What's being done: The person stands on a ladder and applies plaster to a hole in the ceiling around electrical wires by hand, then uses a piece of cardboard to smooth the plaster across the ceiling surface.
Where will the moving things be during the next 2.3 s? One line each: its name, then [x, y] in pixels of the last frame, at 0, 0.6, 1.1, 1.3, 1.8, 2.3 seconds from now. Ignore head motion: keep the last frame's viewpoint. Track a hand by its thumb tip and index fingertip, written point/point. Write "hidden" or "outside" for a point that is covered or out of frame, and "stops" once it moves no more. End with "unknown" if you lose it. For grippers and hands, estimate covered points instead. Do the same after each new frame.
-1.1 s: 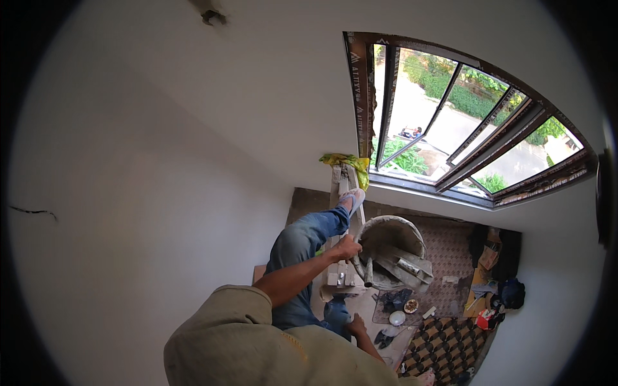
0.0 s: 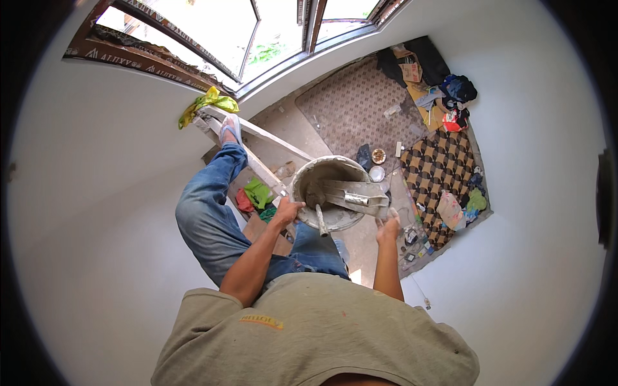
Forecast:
plaster bucket: [330, 194] [340, 194] [340, 192] [343, 196] [336, 198] [336, 205]
left hand: [304, 202]/[304, 201] [311, 193]/[310, 193] [304, 183]/[303, 185] [309, 183]/[308, 185] [306, 190]/[304, 188] [306, 193]/[304, 191]
right hand: [388, 212]/[389, 208] [384, 215]/[384, 210] [393, 216]/[390, 214] [395, 217]/[389, 216] [385, 214]/[381, 218] [361, 218]/[354, 218]

